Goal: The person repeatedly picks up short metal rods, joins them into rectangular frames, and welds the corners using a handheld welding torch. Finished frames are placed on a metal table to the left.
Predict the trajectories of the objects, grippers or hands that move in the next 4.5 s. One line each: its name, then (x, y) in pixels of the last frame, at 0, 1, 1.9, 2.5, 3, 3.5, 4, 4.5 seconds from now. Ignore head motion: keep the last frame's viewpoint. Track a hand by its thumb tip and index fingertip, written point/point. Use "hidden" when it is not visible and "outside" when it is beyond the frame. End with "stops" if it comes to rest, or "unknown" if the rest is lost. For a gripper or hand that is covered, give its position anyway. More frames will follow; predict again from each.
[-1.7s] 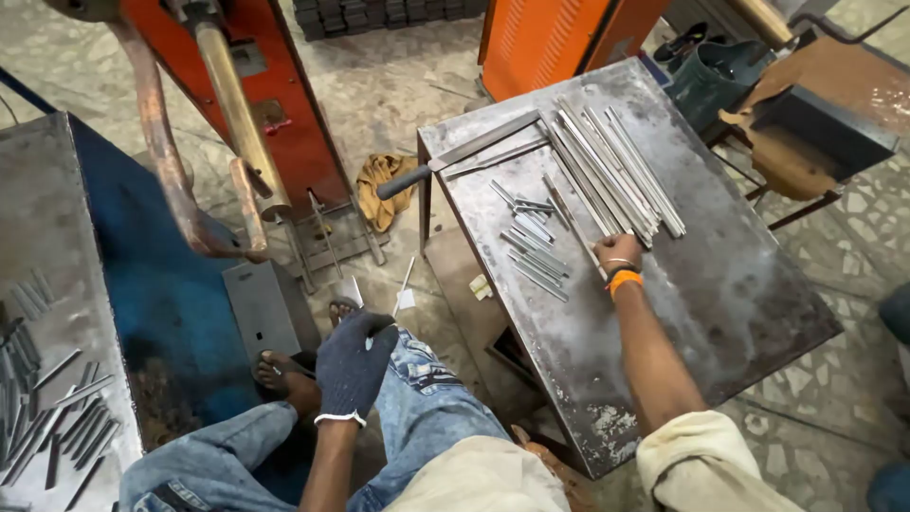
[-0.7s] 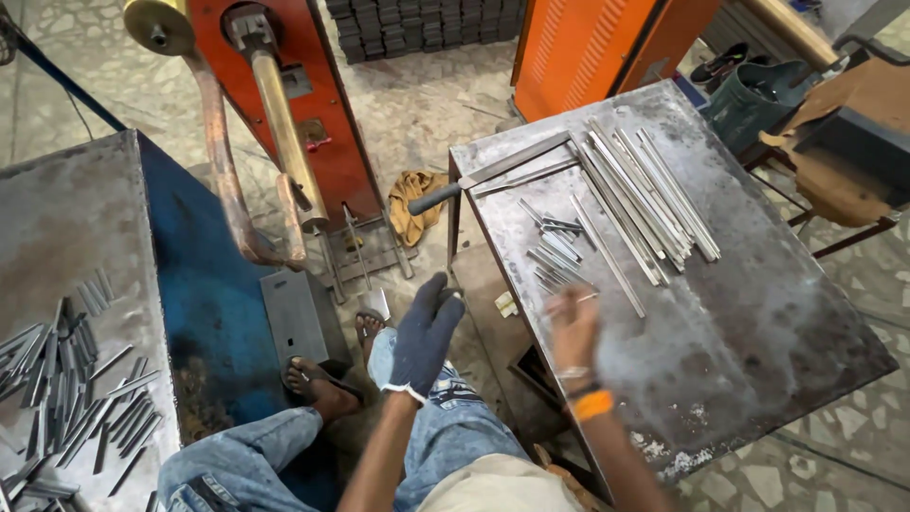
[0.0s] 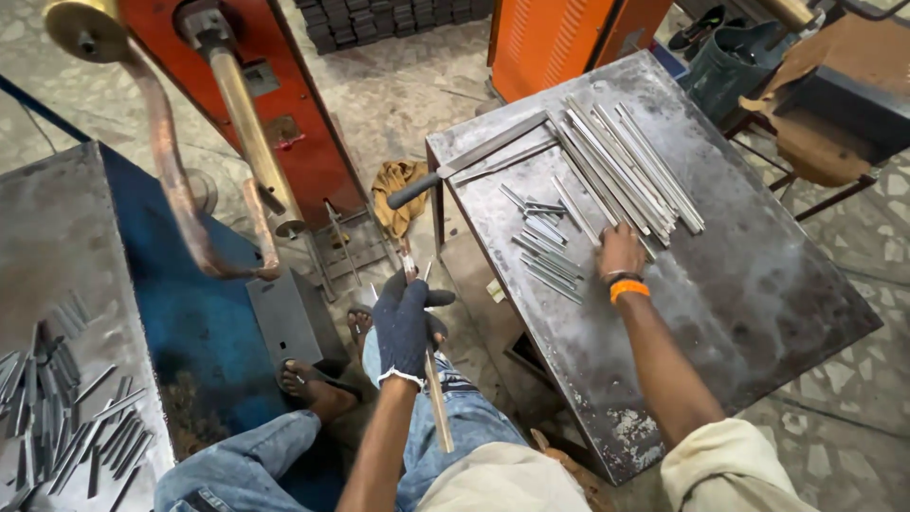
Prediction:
long steel strip with scorch marks: (428, 356) (421, 330) (246, 361) (178, 355) (140, 354) (118, 353) stops
short steel strip: hidden hidden (366, 285) (328, 278) (285, 270) (266, 273) stops
left hand: (418, 283)/(421, 270) (420, 289)/(421, 275) (295, 319)/(290, 304) (233, 321)/(230, 302) (222, 312)/(210, 285) (218, 288)/(210, 270) (216, 288)/(210, 267) (222, 285)/(218, 268)
right hand: (597, 250)/(602, 238) (549, 196)/(550, 195) (367, 300)/(364, 267) (328, 295)/(325, 257) (286, 286)/(280, 253) (269, 287)/(257, 250) stops

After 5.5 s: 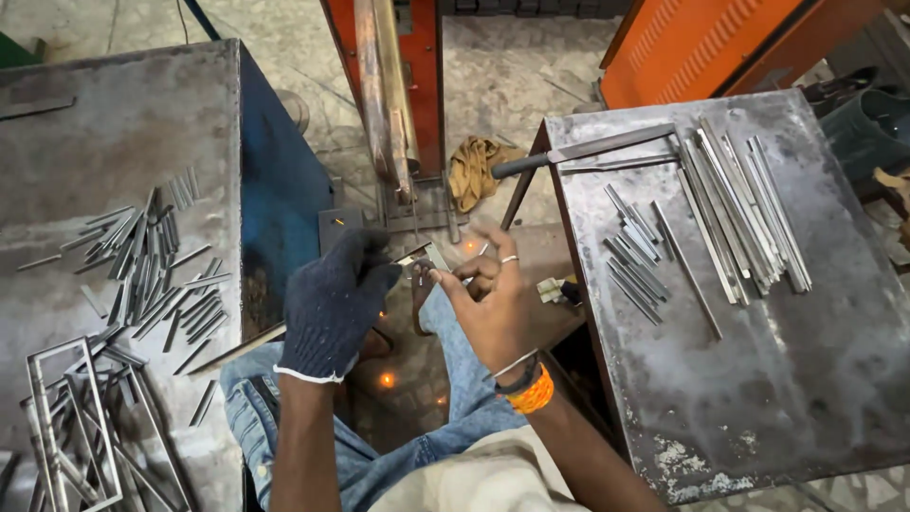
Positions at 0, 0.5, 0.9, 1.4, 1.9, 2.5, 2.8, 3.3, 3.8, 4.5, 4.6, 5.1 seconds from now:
long steel strip with scorch marks: (310, 309) (332, 314) (447, 288) (629, 263) (652, 236) (564, 244) (516, 211) (515, 204) (520, 199) (528, 190) (532, 189) (523, 230)
short steel strip: (441, 265) (443, 268) (585, 311) (690, 342) (679, 336) (658, 325) (648, 256) (643, 245) (648, 237) (662, 221) (664, 224) (633, 206)
short steel strip: hidden hidden hidden hidden hidden (451, 256) (366, 235) (390, 211) (393, 210) (397, 203) (398, 203) (416, 212)
left hand: (392, 269)/(380, 241) (397, 280)/(385, 256) (420, 309)/(419, 291) (473, 280)/(462, 255) (532, 302)/(526, 273) (472, 276)/(460, 237) (373, 243)/(356, 209) (395, 219)/(384, 198) (395, 214)/(394, 201) (400, 206)/(397, 196) (403, 209)/(395, 189) (468, 298)/(477, 277)
right hand: (437, 275)/(475, 227) (453, 268)/(470, 272) (493, 286)/(511, 254) (607, 256)/(615, 255) (627, 227)/(637, 227) (535, 244)/(546, 223) (486, 214)/(487, 196) (481, 210)/(480, 192) (480, 208)/(481, 189) (489, 204)/(486, 188) (487, 198)/(486, 176) (510, 227)/(511, 220)

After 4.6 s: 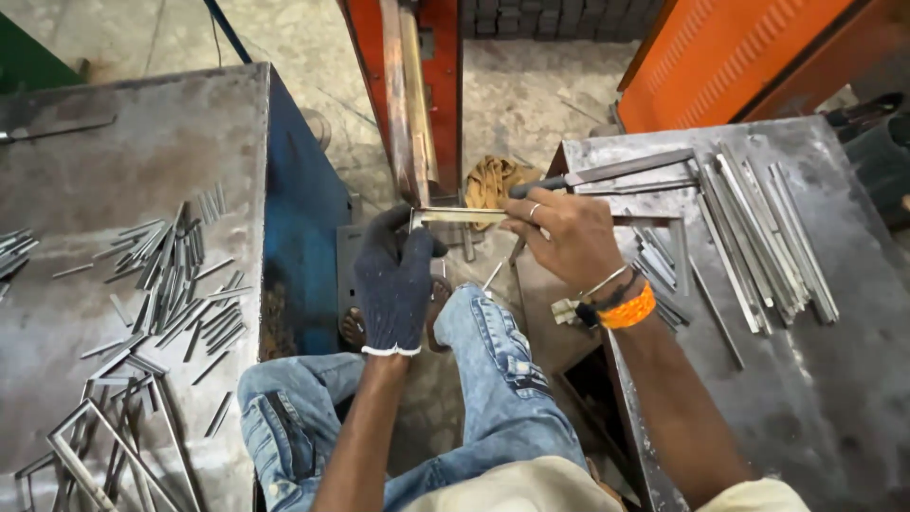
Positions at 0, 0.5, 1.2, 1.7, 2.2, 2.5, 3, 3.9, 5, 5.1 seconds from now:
long steel strip with scorch marks: (547, 218) (538, 257) (521, 307) (451, 318) (383, 329) (346, 348) (367, 366) (380, 360) (399, 355) (420, 356)
long steel strip: (708, 299) (708, 299) (708, 299) (708, 299) (694, 295) (607, 290) (467, 350) (458, 351) (469, 340) (485, 329)
short steel strip: (680, 257) (648, 238) (614, 217) (567, 297) (488, 392) (443, 443) (452, 485) (452, 490) (491, 472) (524, 454)
short steel strip: (415, 228) (433, 236) (408, 340) (347, 283) (334, 226) (318, 221) (355, 223) (378, 221) (381, 227) (383, 235)
left hand: (420, 233)/(413, 213) (481, 323)/(490, 301) (521, 344)/(533, 330) (436, 305)/(454, 302) (371, 302)/(366, 282) (337, 314)/(312, 278) (362, 330)/(334, 283) (378, 325)/(360, 281) (398, 327)/(367, 284) (421, 331)/(384, 289)
right hand: (502, 225)/(503, 204) (524, 253)/(526, 247) (551, 289)/(548, 279) (613, 319)/(613, 316) (691, 277)/(700, 281) (589, 281)/(620, 249) (444, 317)/(450, 263) (435, 318)/(437, 266) (448, 315)/(448, 259) (464, 319)/(462, 264)

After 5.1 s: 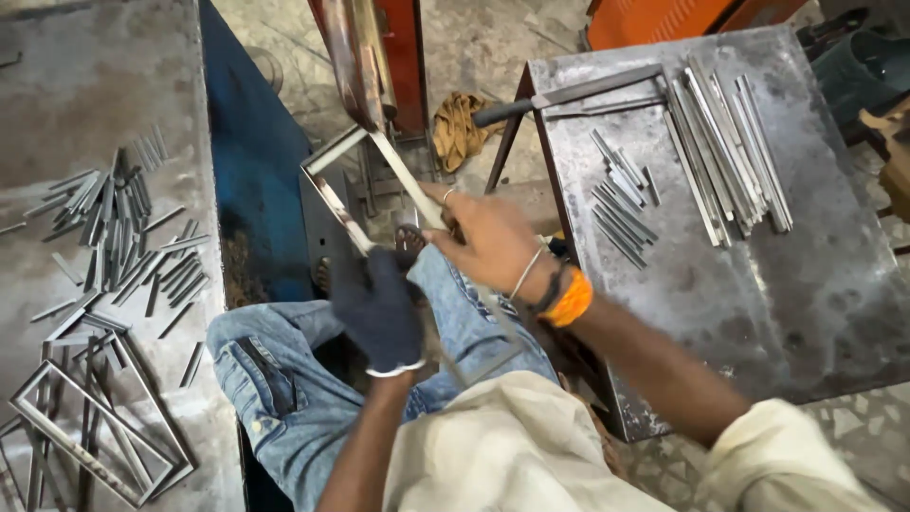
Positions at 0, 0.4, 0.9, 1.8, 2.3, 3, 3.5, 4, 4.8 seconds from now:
long steel strip with scorch marks: (384, 277) (531, 138) (534, 160) (532, 175) (513, 214) (433, 287) (342, 311) (301, 304) (270, 267)
long steel strip: (445, 235) (491, 63) (509, 75) (510, 84) (499, 133) (421, 202) (302, 233) (248, 219) (211, 161)
short steel strip: (493, 364) (623, 40) (647, 85) (652, 108) (632, 164) (347, 278) (185, 328) (133, 305) (96, 269)
short steel strip: (334, 149) (396, 168) (395, 158) (392, 153) (381, 188) (515, 214) (461, 219) (427, 224) (405, 180)
left hand: (383, 251)/(341, 210) (396, 218)/(392, 212) (399, 159)/(376, 130) (396, 158)/(377, 130) (390, 190)/(340, 155) (468, 256)/(453, 228) (332, 230)/(341, 213) (214, 207)/(273, 251) (208, 152)/(272, 203)
right hand: (429, 238)/(423, 181) (446, 124)/(439, 92) (459, 118)/(423, 104) (470, 128)/(425, 103) (462, 152)/(419, 138) (409, 219)/(370, 201) (456, 209)/(460, 159) (422, 221)/(429, 186) (398, 178)/(397, 152)

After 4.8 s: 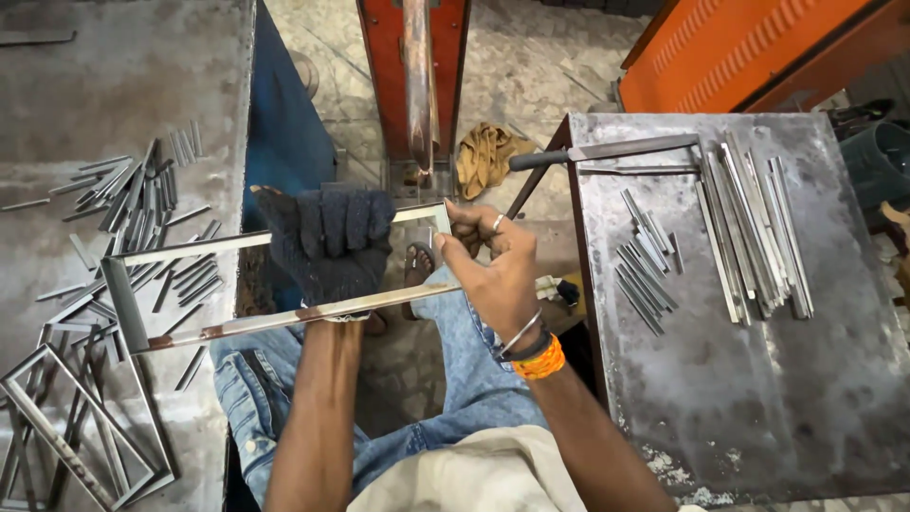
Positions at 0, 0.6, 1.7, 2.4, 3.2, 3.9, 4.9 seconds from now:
long steel strip with scorch marks: (299, 316) (293, 253) (212, 246) hidden hidden hidden hidden
long steel strip: (277, 236) (275, 193) hidden hidden hidden hidden hidden
short steel strip: (124, 304) (140, 250) hidden hidden hidden hidden hidden
short steel strip: (448, 242) (435, 203) hidden hidden hidden hidden hidden
long steel strip: hidden hidden hidden hidden hidden (720, 234) (726, 277)
bunch of long steel strips: hidden hidden hidden hidden (718, 222) (699, 271) (699, 271)
left hand: (257, 193)/(311, 249) (264, 148)/(308, 205) (267, 226)/(266, 267) (188, 361)/(183, 336) (496, 336)/(492, 313) (516, 342)/(511, 323) (533, 355)/(531, 335)
right hand: (441, 237)/(443, 211) (429, 195)/(432, 180) (405, 289)/(408, 276) (462, 315)/(465, 305) (711, 280)/(735, 270) (731, 295)/(733, 291) (744, 318)/(763, 317)

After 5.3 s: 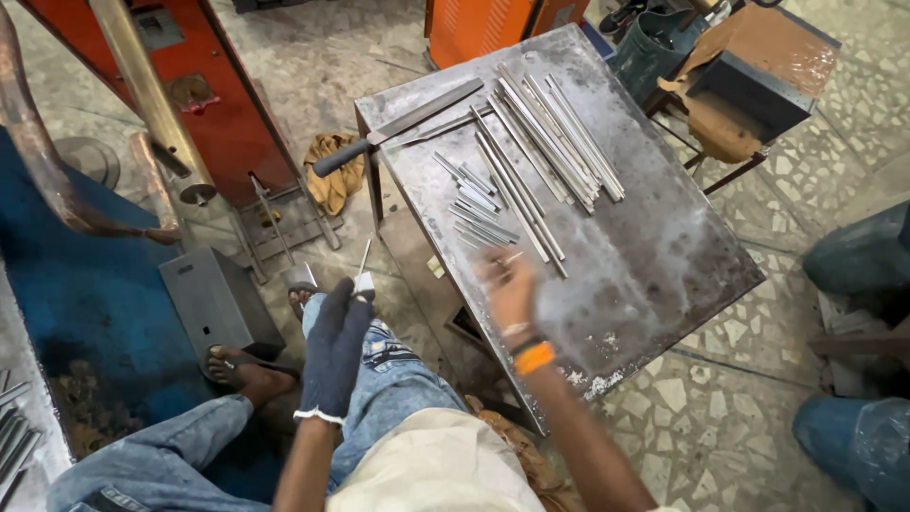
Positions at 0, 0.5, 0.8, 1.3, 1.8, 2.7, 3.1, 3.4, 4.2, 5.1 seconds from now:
long steel strip: (455, 226) (285, 294) (299, 298) (296, 330) (242, 349) (23, 352) outside outside outside (266, 350)
short steel strip: hidden hidden (470, 241) (479, 254) (456, 279) (206, 264) (173, 242) (166, 236) (171, 237) hidden
left hand: (360, 306)/(355, 287) (295, 306)/(306, 297) (301, 310)/(313, 307) (311, 322)/(308, 295) (274, 323)/(272, 303) (99, 313)/(115, 275) (57, 295)/(70, 260) (44, 289)/(58, 252) (57, 280)/(65, 260) (293, 338)/(298, 324)
right hand: (496, 259)/(489, 249) (472, 233)/(472, 230) (478, 259)/(483, 257) (483, 269)/(498, 263) (459, 268)/(464, 266) (201, 279)/(190, 238) (167, 259)/(154, 220) (161, 250)/(146, 211) (164, 251)/(173, 165) (343, 339)/(325, 288)

